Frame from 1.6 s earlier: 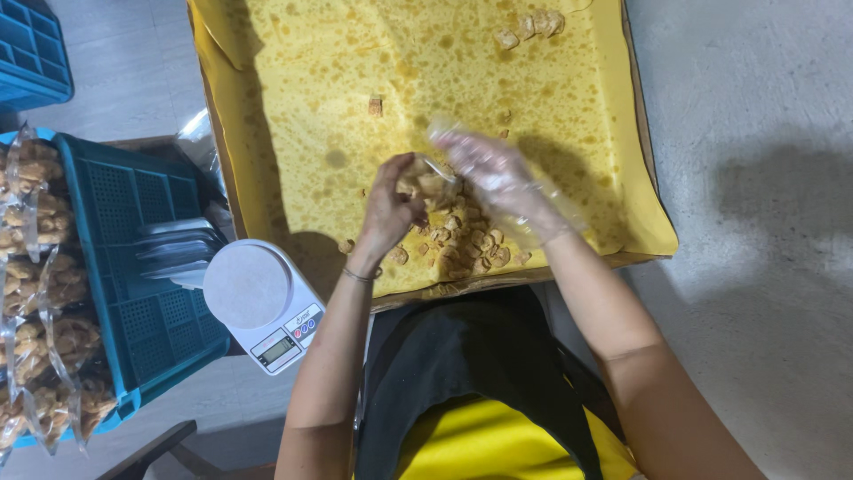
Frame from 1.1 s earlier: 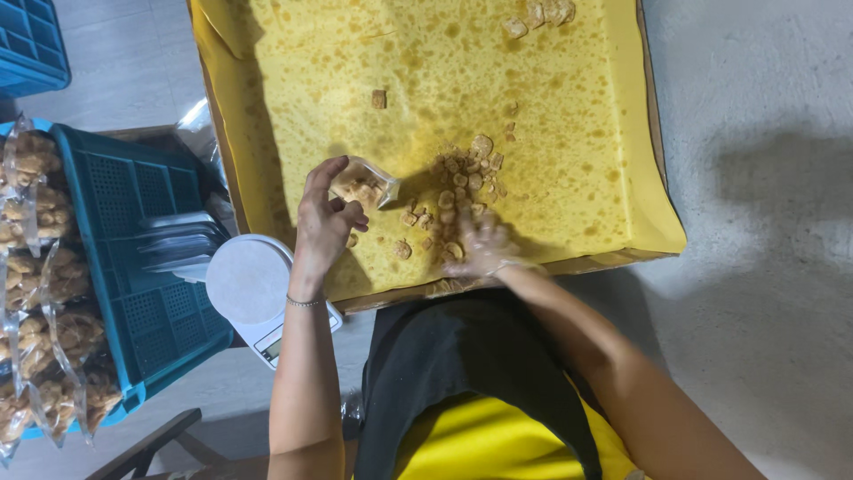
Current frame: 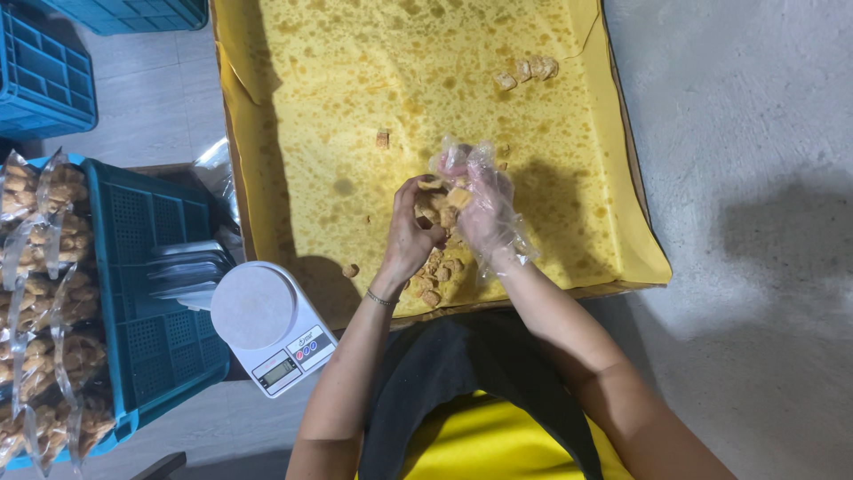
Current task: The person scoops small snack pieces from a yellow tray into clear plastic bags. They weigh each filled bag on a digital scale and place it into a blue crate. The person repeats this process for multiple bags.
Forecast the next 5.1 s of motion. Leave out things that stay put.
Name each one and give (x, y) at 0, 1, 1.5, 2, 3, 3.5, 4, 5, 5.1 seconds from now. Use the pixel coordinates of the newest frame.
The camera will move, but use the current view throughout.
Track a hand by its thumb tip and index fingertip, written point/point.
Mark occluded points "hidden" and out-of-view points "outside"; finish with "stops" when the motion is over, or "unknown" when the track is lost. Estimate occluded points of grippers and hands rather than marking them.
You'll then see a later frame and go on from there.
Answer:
clear plastic snack bag: (433, 204) (370, 220) (321, 209) (294, 229) (345, 220) (350, 228) (374, 242) (363, 260) (362, 261)
bunch of golden snack pieces: (450, 233) (442, 259) (443, 245) (458, 215) (466, 226) (475, 208) (445, 249) (466, 236) (469, 233)
square brown snack piece: (382, 139) (382, 139) (382, 139) (382, 139) (415, 157) hidden hidden hidden hidden
left hand: (439, 232)/(425, 179) (364, 243)/(359, 196) (311, 235)/(298, 188) (283, 252)/(270, 210) (333, 246)/(324, 202) (339, 250)/(329, 209) (367, 264)/(358, 215) (357, 276)/(354, 236) (353, 279)/(350, 239)
right hand: (473, 163)/(455, 170) (433, 189)/(435, 166) (393, 213)/(390, 220) (435, 285)/(412, 269) (413, 166)/(416, 166) (423, 214)/(424, 204) (406, 203)/(403, 191) (451, 271)/(457, 215) (454, 271)/(444, 230)

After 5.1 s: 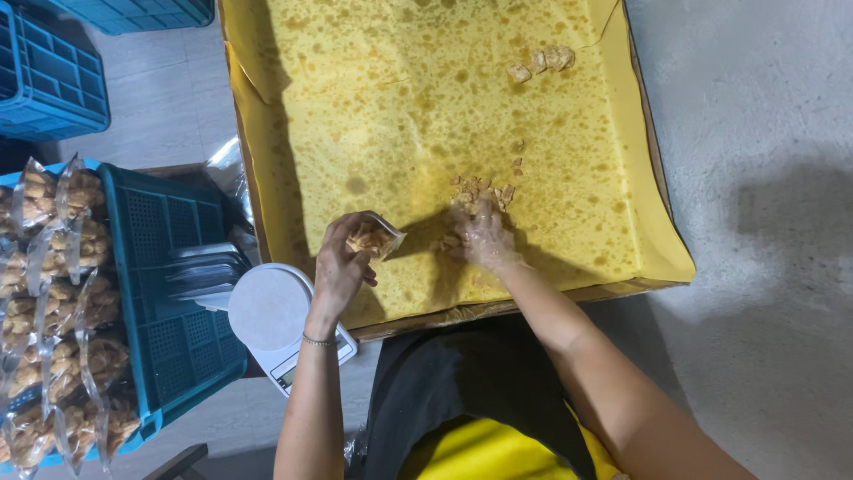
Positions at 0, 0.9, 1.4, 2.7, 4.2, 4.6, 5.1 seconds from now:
clear plastic snack bag: (373, 239) (432, 214) (440, 212) (398, 233) (182, 383) (172, 389) (239, 313)
bunch of golden snack pieces: (480, 213) (479, 190) (452, 214) hidden hidden hidden hidden
left hand: (365, 256)/(361, 216) (432, 230)/(425, 185) (431, 222)/(433, 187) (382, 246)/(391, 215) (144, 415)/(126, 386) (175, 424)/(82, 398) (204, 317)/(193, 328)
right hand: (464, 252)/(454, 210) (497, 165)/(471, 149) (474, 167)/(465, 143) (430, 237)/(401, 215) (390, 259)/(386, 247) (408, 243)/(403, 230) (405, 276)/(401, 266)

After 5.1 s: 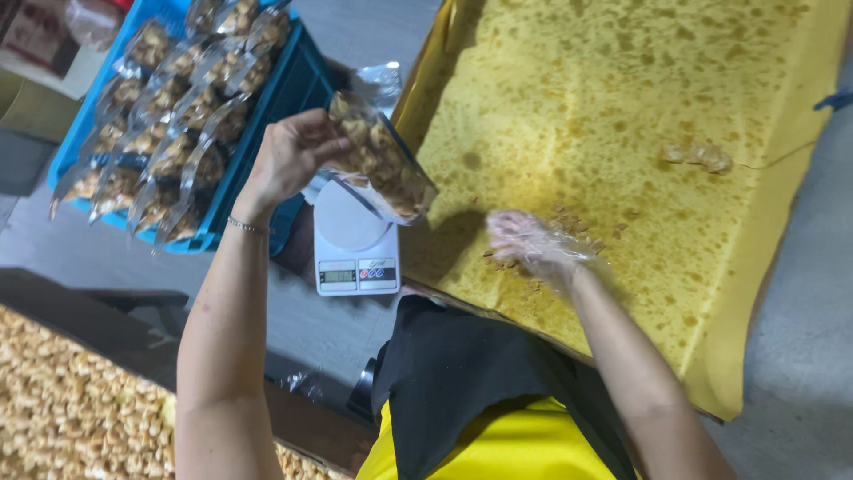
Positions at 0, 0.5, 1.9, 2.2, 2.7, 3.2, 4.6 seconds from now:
clear plastic snack bag: (378, 160) (482, 128) (465, 167) (462, 182) (471, 176) (466, 180) (487, 139)
left hand: (349, 147)/(335, 150) (455, 86)/(444, 92) (451, 174)/(447, 167) (450, 192)/(449, 174) (448, 192)/(457, 142) (459, 201)/(458, 154) (444, 137)/(457, 119)
right hand: (494, 228)/(488, 222) (529, 185)/(509, 175) (547, 216)/(542, 219) (512, 249)/(513, 218) (518, 192)/(517, 172) (531, 158)/(530, 135) (534, 186)/(519, 179)

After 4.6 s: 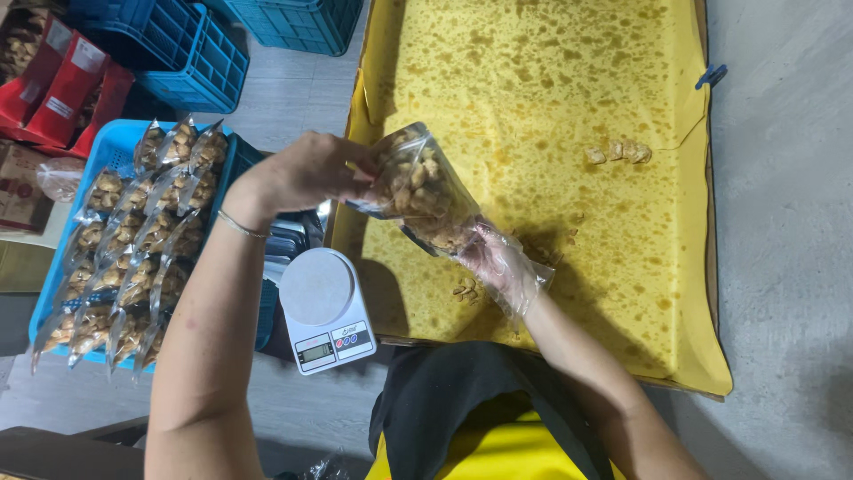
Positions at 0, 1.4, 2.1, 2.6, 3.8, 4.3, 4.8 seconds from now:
clear plastic snack bag: (420, 189) (423, 205) (445, 167) (461, 205) (480, 197) (485, 202) (469, 290)
left hand: (373, 196)/(383, 178) (413, 182)/(421, 168) (420, 151)/(412, 153) (420, 187)/(455, 177) (414, 198)/(399, 203) (479, 213)/(471, 185) (456, 230)/(445, 231)
right hand: (477, 222)/(462, 218) (470, 237)/(462, 223) (483, 206)/(462, 189) (488, 219)/(476, 195) (519, 228)/(499, 209) (509, 229)/(489, 215) (495, 217)/(480, 219)

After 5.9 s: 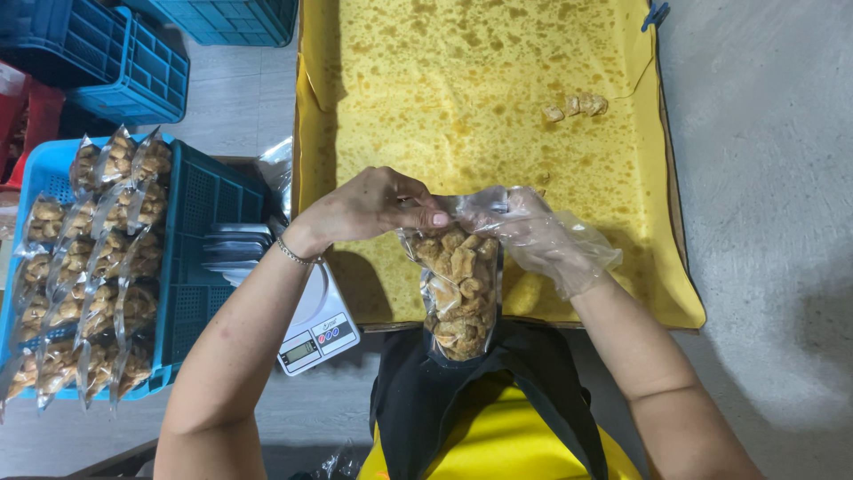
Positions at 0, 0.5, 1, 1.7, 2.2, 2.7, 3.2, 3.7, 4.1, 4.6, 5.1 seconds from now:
clear plastic snack bag: (457, 280) (459, 274) (450, 289) (454, 289) (459, 293) (454, 288) (457, 294) (436, 290) (436, 295) (433, 280) (399, 295)
left hand: (440, 226)/(433, 224) (438, 210)/(436, 224) (413, 256)/(446, 242) (439, 257)/(454, 254) (437, 261)/(441, 253) (443, 226)/(442, 224) (444, 222)/(439, 232) (455, 220)/(450, 213) (430, 245)/(414, 236) (361, 211)/(349, 214) (409, 238)/(382, 236)
right hand: (472, 216)/(467, 207) (472, 217)/(460, 201) (458, 250)/(455, 233) (481, 252)/(459, 221) (458, 249)/(454, 234) (483, 226)/(466, 208) (480, 235)/(473, 219) (477, 225)/(471, 221) (527, 269)/(493, 237) (488, 227)/(480, 224) (436, 239)/(415, 214)

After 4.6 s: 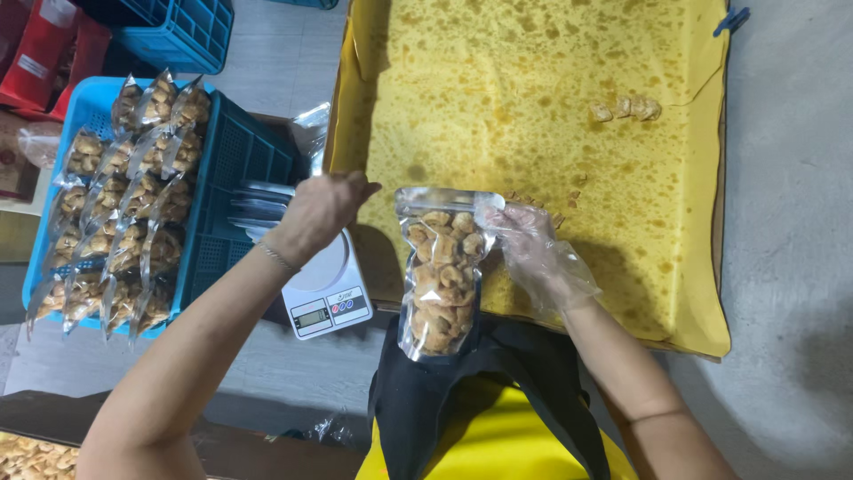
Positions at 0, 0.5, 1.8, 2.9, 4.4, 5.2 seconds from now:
clear plastic snack bag: (443, 273) (411, 286) (208, 129) (152, 121) stops
empty clear plastic bag: hidden hidden hidden hidden (385, 156) (486, 208)
left hand: (376, 198)/(363, 201) (423, 229)/(396, 225) (148, 173)/(146, 110) (200, 116)/(197, 107) (435, 157)/(430, 169) (445, 180)/(460, 179)
right hand: (501, 223)/(493, 220) (453, 231)/(433, 205) (366, 116)/(351, 128) (400, 157)/(391, 161) (464, 148)/(468, 124) (538, 144)/(534, 123)

